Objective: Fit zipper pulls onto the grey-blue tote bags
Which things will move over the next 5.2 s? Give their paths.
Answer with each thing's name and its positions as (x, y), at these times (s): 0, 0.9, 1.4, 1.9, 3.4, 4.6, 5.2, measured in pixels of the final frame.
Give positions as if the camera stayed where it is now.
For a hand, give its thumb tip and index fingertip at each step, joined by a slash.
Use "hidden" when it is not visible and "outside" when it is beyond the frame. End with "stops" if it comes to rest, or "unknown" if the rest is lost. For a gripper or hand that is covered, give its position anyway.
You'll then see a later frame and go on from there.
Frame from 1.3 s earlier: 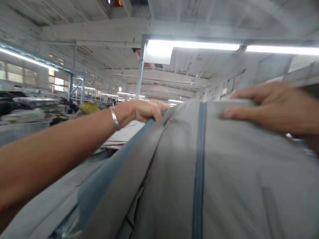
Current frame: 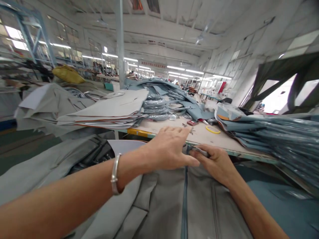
grey-blue tote bag: (179, 199) (175, 192) (168, 173) (154, 163) (167, 156) stops
left hand: (191, 161)/(189, 129) (185, 149)/(178, 155) (180, 148)/(173, 155) (163, 131)/(160, 136) (172, 142)/(168, 146) stops
right hand: (192, 152)/(192, 157) (189, 154)/(188, 155) (182, 155)/(180, 156) (216, 146)/(211, 143) (175, 143)/(181, 149) (175, 142)/(177, 147) (174, 141)/(176, 147)

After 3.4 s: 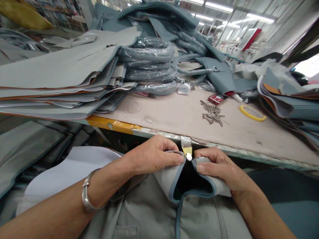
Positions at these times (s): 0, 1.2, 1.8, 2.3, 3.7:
grey-blue tote bag: (174, 209) (175, 207) (177, 204) (177, 201) (186, 179)
left hand: (188, 160)/(177, 166) (190, 159)/(181, 164) (189, 158)/(180, 163) (190, 152)/(179, 159) (220, 71)/(214, 78)
right hand: (197, 168)/(205, 173) (195, 164)/(198, 169) (194, 162)/(195, 168) (193, 156)/(200, 165) (232, 77)/(237, 82)

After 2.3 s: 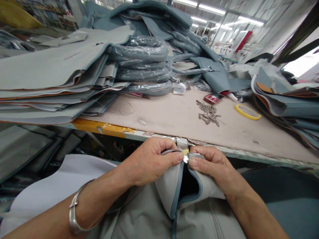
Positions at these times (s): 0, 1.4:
grey-blue tote bag: (172, 212) (182, 187)
left hand: (186, 156)/(175, 163) (215, 69)/(208, 76)
right hand: (189, 161)/(197, 169) (228, 75)/(232, 81)

